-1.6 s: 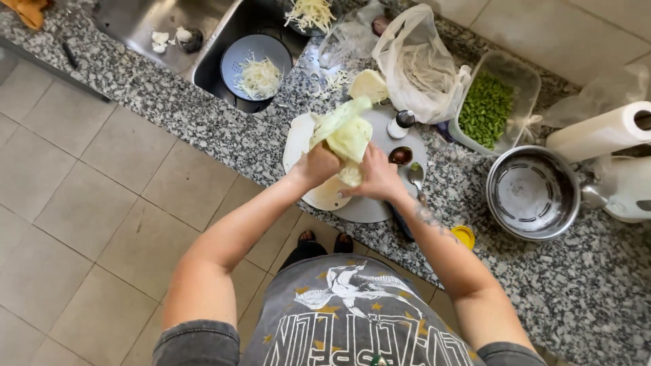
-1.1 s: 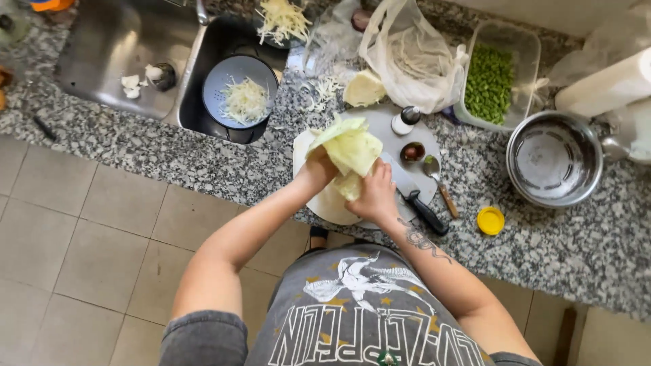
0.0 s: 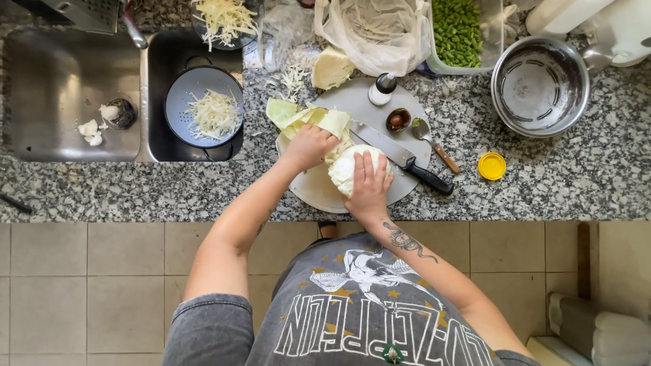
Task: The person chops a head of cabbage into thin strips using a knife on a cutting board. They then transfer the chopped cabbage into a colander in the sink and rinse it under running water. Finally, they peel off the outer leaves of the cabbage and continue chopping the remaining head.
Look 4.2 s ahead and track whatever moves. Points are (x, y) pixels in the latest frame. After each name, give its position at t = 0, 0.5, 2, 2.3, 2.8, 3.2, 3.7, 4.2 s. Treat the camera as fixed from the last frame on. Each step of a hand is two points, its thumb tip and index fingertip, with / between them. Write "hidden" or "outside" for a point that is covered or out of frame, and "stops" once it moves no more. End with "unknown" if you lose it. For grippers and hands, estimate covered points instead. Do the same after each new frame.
cabbage head: (356, 170) (352, 175) (346, 183) (340, 191) (343, 190) (345, 192) (336, 189) (345, 189)
bunch of outer cabbage leaves: (307, 123) (308, 111) (273, 90) (270, 92) (279, 89) stops
left hand: (326, 147)/(331, 144) (320, 141)/(330, 141) (295, 126)/(301, 104) (248, 109)/(210, 98) (252, 86)/(215, 76) (322, 185)/(307, 169) (340, 212)/(306, 193) (346, 214)/(331, 197)
right hand: (348, 191)/(358, 155) (351, 193)/(340, 170) (343, 210)/(338, 182) (346, 217)/(350, 178) (357, 217)/(367, 171) (368, 215)/(369, 179) (349, 178)/(354, 159) (414, 187)/(423, 166)

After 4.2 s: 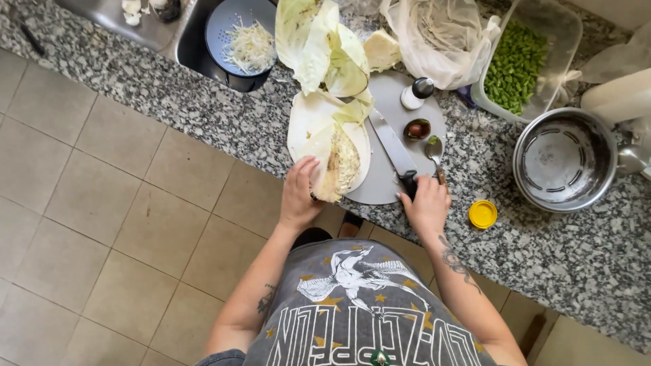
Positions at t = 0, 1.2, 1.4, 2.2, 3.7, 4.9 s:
cabbage head: (335, 165) (335, 154) (338, 148) (337, 135) (340, 140) (319, 140)
black-handled kitchen knife: (401, 163) (364, 180) (365, 173) (366, 152) (363, 153) (354, 168)
left hand: (325, 190)/(317, 165) (346, 175)/(326, 134) (348, 169)/(330, 129) (337, 155)/(329, 120) (339, 162)/(333, 127) (334, 152)/(307, 123)
right hand: (401, 198)/(418, 182) (375, 208)/(381, 202) (371, 201)/(380, 201) (370, 171)/(372, 171) (368, 177)/(370, 166) (358, 193)/(363, 194)

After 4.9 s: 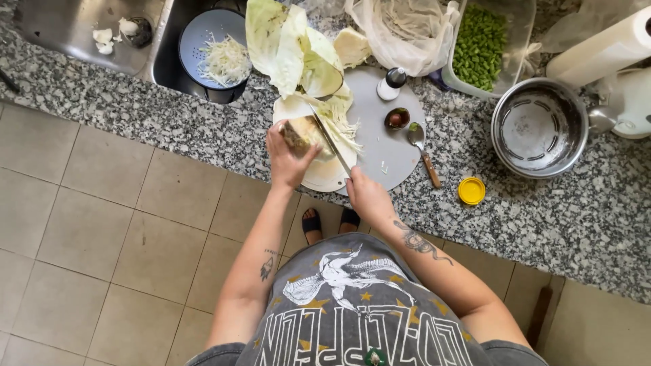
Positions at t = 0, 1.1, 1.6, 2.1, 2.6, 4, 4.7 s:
cabbage head: (303, 136) (330, 137) (333, 131) (329, 130) (327, 133) (297, 127) (305, 131)
black-handled kitchen knife: (341, 159) (362, 159) (349, 152) (342, 153) (342, 155) (342, 169) (346, 171)
left hand: (319, 146)/(289, 122) (341, 169)/(327, 108) (339, 161)/(324, 104) (335, 160)/(321, 106) (333, 165)/(318, 110) (315, 152)/(290, 113) (316, 157)/(279, 116)
right hand: (348, 182)/(353, 183) (364, 179)/(366, 179) (353, 177)/(358, 172) (349, 176)/(351, 164) (351, 180)/(352, 161) (348, 192)/(353, 187) (354, 195)/(358, 192)

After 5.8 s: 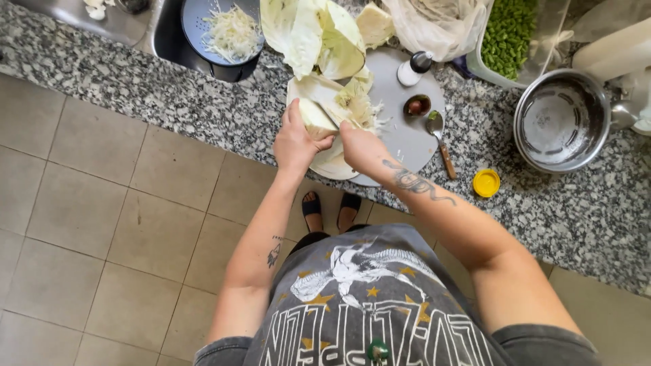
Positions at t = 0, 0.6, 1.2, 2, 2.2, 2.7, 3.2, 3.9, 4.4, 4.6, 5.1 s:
cabbage head: (316, 119) (317, 120) (322, 119) (321, 134) (319, 138) (321, 144) (328, 146) (319, 146) (333, 132) stops
black-handled kitchen knife: (337, 124) (348, 136) (356, 139) (365, 138) (371, 145) (374, 153) (383, 155) (384, 160) (361, 156) (359, 154) (352, 144)
left hand: (334, 140)/(297, 100) (333, 140)/(297, 99) (336, 139)/(301, 99) (327, 142)/(295, 111) (324, 146)/(292, 120) (327, 161)/(296, 126) (306, 171)/(316, 137) (318, 157)/(276, 125) (339, 124)/(316, 110) (340, 125)/(319, 111) (342, 129)/(319, 113)
right hand: (349, 145)/(347, 142) (369, 169)/(363, 146) (366, 163)/(364, 147) (376, 161)/(380, 156) (379, 167)/(386, 167) (380, 180)/(386, 182) (391, 181)/(393, 185) (393, 186)/(396, 189) (368, 179)/(371, 182) (368, 180)/(371, 170) (361, 166)/(362, 148)

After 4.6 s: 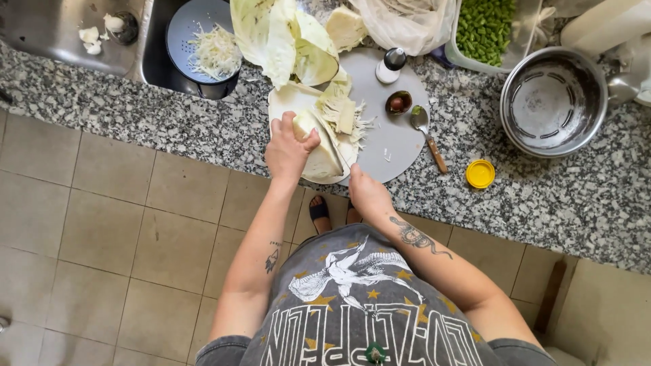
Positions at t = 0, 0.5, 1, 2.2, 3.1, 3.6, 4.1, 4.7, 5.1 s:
cabbage head: (313, 138) (315, 138) (313, 142) (313, 145) (310, 144) (313, 143) (316, 151) (303, 164) (299, 167)
black-handled kitchen knife: (342, 158) (336, 148) (344, 162) (357, 154) (337, 131) (342, 135) (352, 161) (350, 147) (358, 162)
left hand: (316, 131)/(295, 120) (319, 135)/(296, 122) (308, 130)/(287, 129) (319, 155)/(298, 127) (323, 158)/(308, 130) (325, 160)/(310, 130) (326, 171)/(313, 139) (308, 168)/(282, 138) (298, 175)/(289, 142)
right hand: (353, 182)/(355, 172) (347, 169)/(347, 151) (365, 191)/(361, 169) (365, 177)/(370, 177) (345, 155)/(349, 158) (350, 160)/(356, 160) (365, 190)/(370, 187) (357, 171)/(366, 172) (371, 185)/(377, 188)

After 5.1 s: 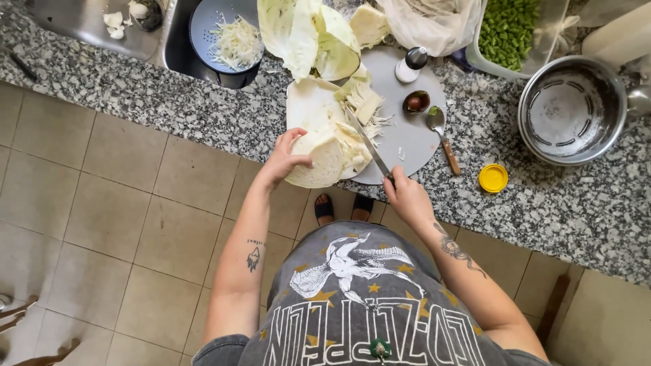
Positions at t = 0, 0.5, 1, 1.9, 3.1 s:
cabbage head: (315, 160) (284, 163) (244, 114) stops
black-handled kitchen knife: (375, 157) (378, 160) (357, 162) (341, 151) (442, 156)
left hand: (315, 166)/(307, 134) (262, 175)/(289, 152) (253, 124)/(214, 109) (373, 153)/(368, 161) (332, 122)/(333, 90)
right hand: (386, 180)/(392, 184) (387, 180)/(395, 181) (376, 190)/(378, 168) (357, 192)/(371, 183) (372, 161)/(385, 112)

